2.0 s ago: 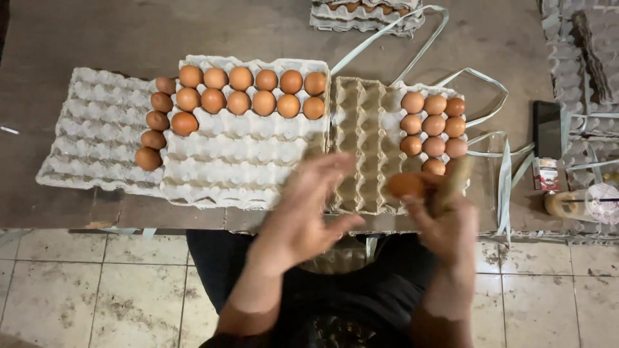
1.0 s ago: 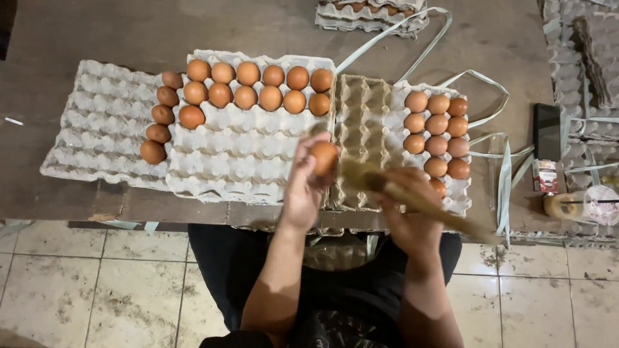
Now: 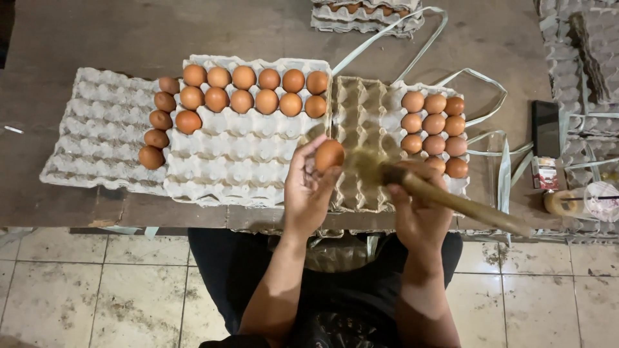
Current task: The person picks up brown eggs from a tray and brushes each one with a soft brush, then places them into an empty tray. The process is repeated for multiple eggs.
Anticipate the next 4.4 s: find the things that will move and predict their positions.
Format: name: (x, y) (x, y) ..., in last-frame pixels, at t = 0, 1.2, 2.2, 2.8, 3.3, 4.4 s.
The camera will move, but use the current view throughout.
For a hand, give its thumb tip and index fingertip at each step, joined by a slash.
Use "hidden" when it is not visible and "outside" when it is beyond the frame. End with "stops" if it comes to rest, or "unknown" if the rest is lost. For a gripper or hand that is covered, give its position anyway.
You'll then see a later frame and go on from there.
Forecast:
wooden-handled brush: (430, 192) (395, 202) (395, 202) (395, 201) (387, 202) (385, 208)
left hand: (337, 171)/(324, 139) (316, 163)/(327, 143) (319, 169)/(332, 151) (318, 164)/(331, 146) (318, 166)/(331, 147) (319, 163)/(337, 148)
right hand: (387, 183)/(397, 171) (355, 191)/(358, 192) (356, 189)/(358, 188) (354, 190)/(359, 187) (351, 190)/(359, 170) (355, 192)/(353, 194)

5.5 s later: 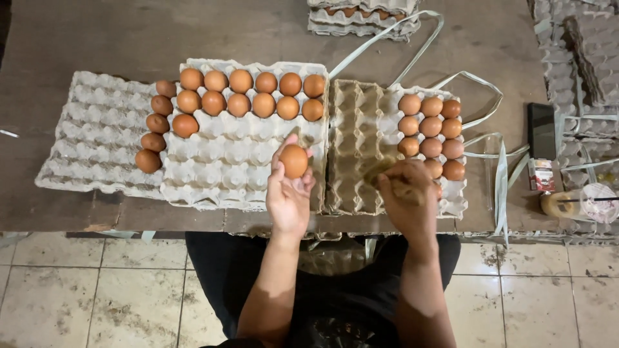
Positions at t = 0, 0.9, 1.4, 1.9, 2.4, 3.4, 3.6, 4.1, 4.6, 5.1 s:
wooden-handled brush: (404, 186) (402, 202) (391, 203) (389, 203) (391, 203) (384, 185) (380, 188) (507, 193) (446, 177) (398, 187)
brown egg: (293, 160) (324, 168) (326, 172) (330, 169) (331, 172) (202, 136) (205, 123) (217, 124) stops
brown egg: (436, 191) (436, 191) (436, 191) (436, 191) (436, 191) (436, 191) (436, 191) (436, 191) (432, 190) (382, 197)
left hand: (281, 164)/(292, 140) (313, 170)/(327, 151) (321, 174)/(334, 153) (315, 166)/(336, 152) (317, 175)/(333, 154) (220, 142)/(196, 124) (217, 136)/(194, 112) (221, 135)/(207, 114) (304, 155)/(301, 130) (385, 207)/(392, 186)
right hand: (379, 176)/(385, 172) (360, 191)/(371, 177) (353, 190)/(362, 184) (356, 187)/(362, 187) (363, 186)/(364, 188) (366, 182)/(368, 179) (363, 185)/(364, 178) (481, 176)/(476, 171) (421, 195)/(444, 192) (361, 205)/(382, 190)

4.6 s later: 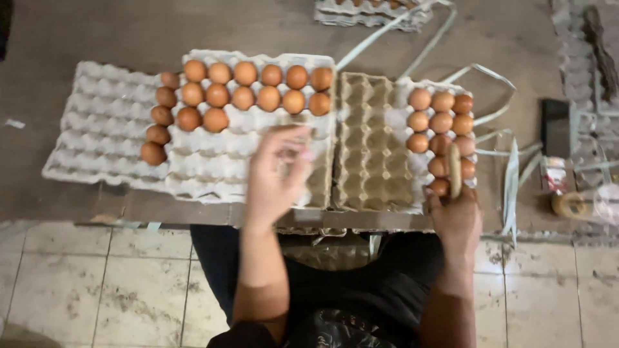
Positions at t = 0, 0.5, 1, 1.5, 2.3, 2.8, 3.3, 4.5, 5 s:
wooden-handled brush: (455, 174) (405, 184) (405, 190) (431, 207) (410, 219) (402, 216) (395, 211) (406, 212) (397, 219)
brown egg: (439, 188) (389, 195) (312, 157) (347, 166) (344, 172) (348, 172) (343, 167) stops
left hand: (310, 152)/(306, 126) (391, 205)/(399, 184) (320, 159)/(307, 130) (357, 183)/(344, 140) (335, 174)/(353, 152) (335, 168)/(355, 153) (326, 166)/(344, 147) stops
right hand: (428, 192)/(452, 190) (367, 203)/(389, 187) (379, 188)/(381, 178) (371, 191)/(385, 181) (364, 201)/(370, 189) (376, 191)/(375, 197) (369, 189)/(374, 177) (371, 191)/(374, 190) (363, 198)/(363, 197)

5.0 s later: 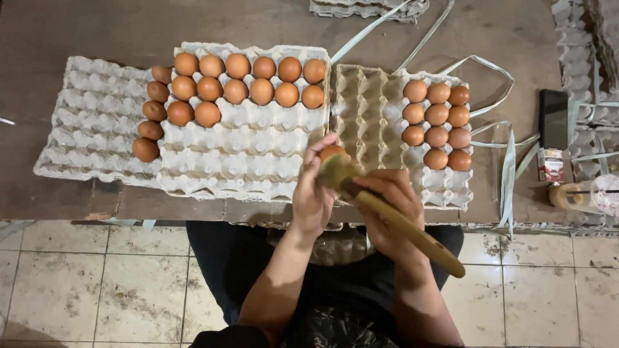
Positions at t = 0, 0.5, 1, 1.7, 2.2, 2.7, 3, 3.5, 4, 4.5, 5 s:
wooden-handled brush: (389, 214) (392, 203) (408, 200) (415, 210) (355, 222) (378, 207) (418, 201) (408, 198) (392, 223) (400, 205) (416, 187)
brown egg: (333, 159) (333, 163) (339, 159) (355, 169) (330, 163) (331, 164) (345, 161) (349, 163) (329, 163) (331, 153) (330, 154)
left hand: (318, 161)/(338, 140) (320, 167)/(335, 144) (328, 163)/(349, 145) (360, 178)/(355, 146) (309, 157)/(336, 146) (318, 158)/(339, 140) (341, 170)/(346, 141) (357, 179)/(347, 143) (313, 165)/(334, 145) (326, 160)/(326, 141) (330, 165)/(321, 137)
right hand: (354, 192)/(355, 190) (361, 183)/(368, 170) (368, 182)/(377, 170) (382, 194)/(371, 195) (337, 203)/(341, 190) (357, 188)/(353, 189) (378, 175)/(384, 172) (379, 177)/(382, 178) (357, 198)/(357, 194) (369, 181)/(367, 184) (383, 163)/(390, 163)

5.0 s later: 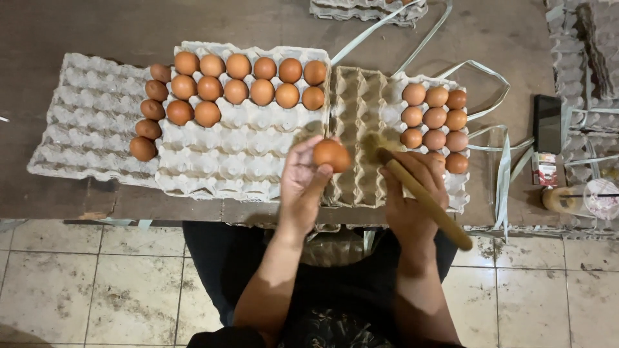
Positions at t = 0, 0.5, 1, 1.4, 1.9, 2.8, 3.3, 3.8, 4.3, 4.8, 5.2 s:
wooden-handled brush: (416, 189) (427, 193) (519, 172) (473, 148) (423, 162) (400, 196) (419, 191) (416, 187) (383, 204) (375, 215) (381, 207)
brown egg: (331, 156) (236, 112) stops
brown egg: (457, 163) (457, 163) (457, 163) (456, 161) (396, 180) (338, 157) (345, 159) (349, 162) (338, 156) stops
left hand: (331, 166)/(322, 139) (247, 122)/(237, 98) (261, 119)/(234, 82) (334, 159)/(319, 129) (394, 204)/(402, 155) (323, 160)/(339, 139) (343, 166)/(352, 138) (356, 179)/(350, 139) (317, 150)/(347, 145) (314, 155)/(337, 137) (317, 155)/(338, 136)
right hand: (383, 165)/(391, 165) (400, 177)/(406, 174) (504, 167)/(499, 158) (451, 163)/(466, 171) (385, 184)/(395, 167) (367, 182)/(374, 173) (385, 175)/(384, 168) (391, 171)/(384, 171) (359, 189)/(351, 189) (351, 196)/(345, 195) (366, 183)/(359, 183)

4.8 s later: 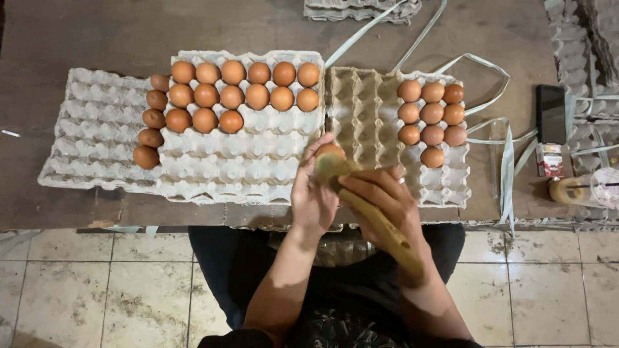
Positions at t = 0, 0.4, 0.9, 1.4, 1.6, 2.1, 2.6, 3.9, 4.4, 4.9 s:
wooden-handled brush: (368, 213) (373, 204) (413, 189) (376, 200) (364, 205) (356, 214) (394, 177) (448, 149) (410, 168) (433, 199)
brown egg: (330, 158) (329, 158) (340, 158) (329, 157) (323, 155) (326, 152) (292, 147) (253, 120) stops
brown egg: (432, 157) (432, 157) (432, 157) (432, 157) (432, 157) (432, 157) (432, 157) (419, 155) (324, 150) (327, 150)
left hand: (307, 156)/(329, 137) (310, 156)/(331, 136) (351, 178)/(334, 132) (308, 156)/(331, 138) (303, 154)/(325, 135) (309, 153)/(328, 140) (296, 153)/(279, 123) (313, 156)/(310, 130) (337, 158)/(331, 131) (339, 167)/(321, 131)
right hand: (342, 195)/(337, 195) (357, 182)/(351, 182) (375, 172)/(379, 172) (352, 180)/(348, 179) (345, 193)/(336, 193) (337, 197)/(329, 194) (373, 167)/(373, 162) (411, 164)/(429, 158) (390, 158)/(384, 147) (385, 185)/(399, 157)

